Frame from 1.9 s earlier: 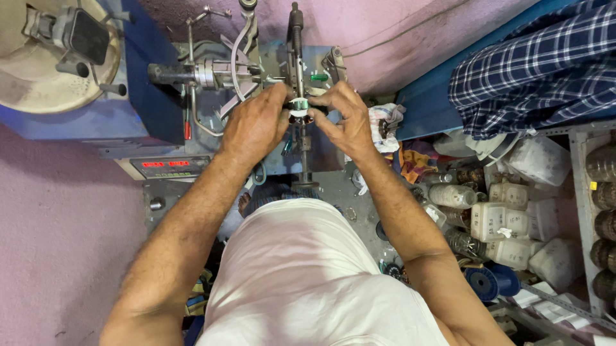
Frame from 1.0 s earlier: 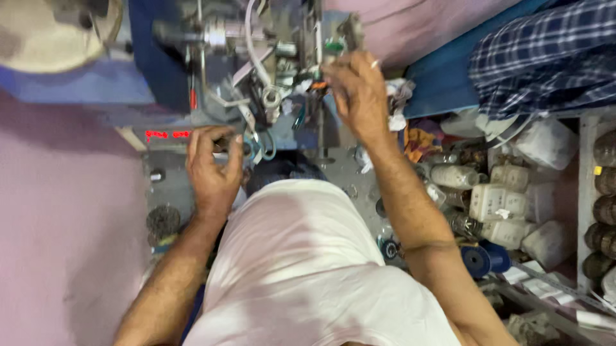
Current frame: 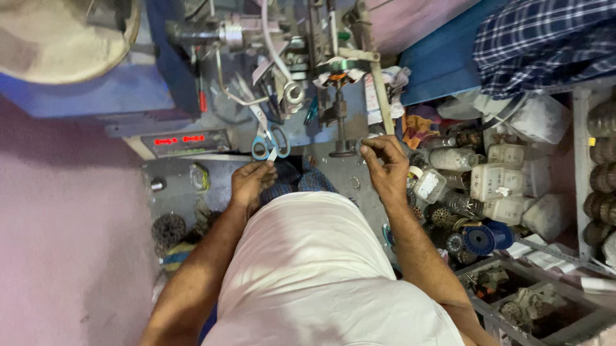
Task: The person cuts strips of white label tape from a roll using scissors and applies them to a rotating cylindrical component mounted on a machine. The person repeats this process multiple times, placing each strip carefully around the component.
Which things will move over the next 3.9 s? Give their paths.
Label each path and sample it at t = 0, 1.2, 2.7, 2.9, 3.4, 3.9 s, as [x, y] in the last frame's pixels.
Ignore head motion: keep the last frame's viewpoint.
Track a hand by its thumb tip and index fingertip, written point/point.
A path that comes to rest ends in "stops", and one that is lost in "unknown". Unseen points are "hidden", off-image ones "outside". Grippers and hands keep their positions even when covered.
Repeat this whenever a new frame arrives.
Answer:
short white tape strip: hidden [356, 97] [343, 88] stops
left hand: [269, 163]/[270, 165] [353, 112]/[339, 109] [332, 92]/[323, 89] stops
right hand: [361, 148]/[364, 143] [382, 90]/[375, 90] [354, 92]/[356, 90] [353, 89]/[354, 87] stops

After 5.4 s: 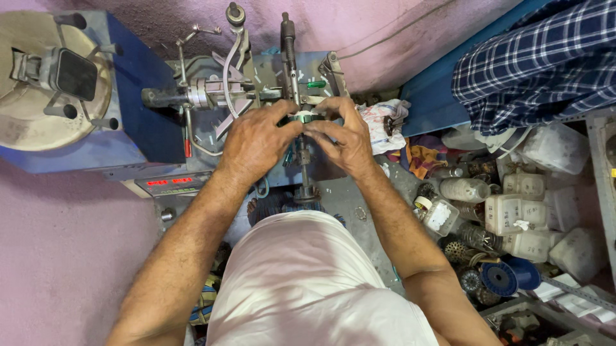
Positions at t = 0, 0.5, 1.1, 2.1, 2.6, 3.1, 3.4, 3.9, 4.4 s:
green stator with white insulation: [305, 118] [307, 117] [304, 116] [287, 133] [293, 159] [322, 185] [309, 207] [284, 272] [285, 267]
left hand: [292, 133]/[297, 127] [291, 137]/[299, 129] [296, 131]/[295, 127] [283, 149]/[267, 135] [311, 190]/[296, 188] [338, 194]/[328, 195] [323, 220]/[315, 221] [292, 288]/[286, 289] [291, 286]/[280, 283]
right hand: [308, 134]/[309, 124] [314, 132]/[313, 122] [308, 131]/[313, 121] [302, 129]/[298, 117] [306, 148]/[303, 145] [337, 169]/[331, 165] [324, 190]/[319, 185] [300, 261]/[292, 256] [302, 258]/[291, 252]

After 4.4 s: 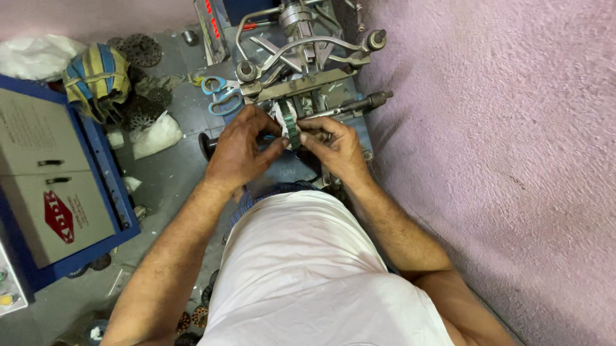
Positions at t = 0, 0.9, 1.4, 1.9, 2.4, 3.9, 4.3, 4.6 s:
left hand: [284, 143]/[276, 131] [290, 138]/[285, 138] [290, 139]/[284, 132] [286, 124]/[281, 125] [289, 129]/[279, 131] [286, 125]/[282, 127] [288, 132]/[283, 132] [290, 134]/[286, 128]
right hand: [302, 137]/[299, 123] [306, 128]/[305, 121] [309, 137]/[307, 129] [304, 117]/[302, 111] [304, 126]/[305, 123] [308, 120]/[307, 115] [307, 126]/[307, 127] [312, 133]/[311, 125]

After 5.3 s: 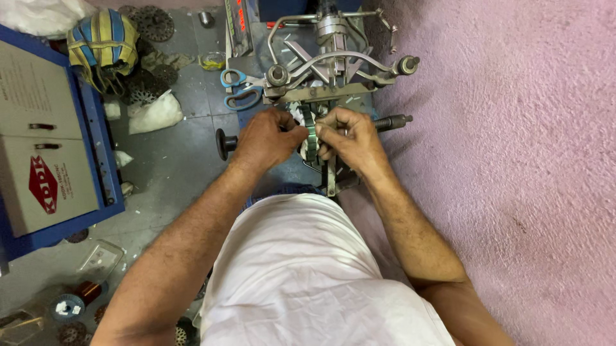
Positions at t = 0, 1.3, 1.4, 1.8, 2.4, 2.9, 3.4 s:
green stator with white insulation: [309, 132] [304, 126] [303, 125] [299, 129] [305, 135] [322, 141] [331, 147]
left hand: [304, 133]/[291, 140] [296, 133]/[288, 131] [297, 144]/[290, 138] [289, 129]/[282, 133] [299, 151]/[292, 144] [316, 126]/[307, 142] [324, 129]/[316, 135]
right hand: [317, 128]/[318, 131] [315, 127]/[317, 129] [317, 137]/[317, 134] [308, 121]/[307, 123] [318, 147]/[317, 141] [330, 127]/[334, 134] [343, 135]/[343, 139]

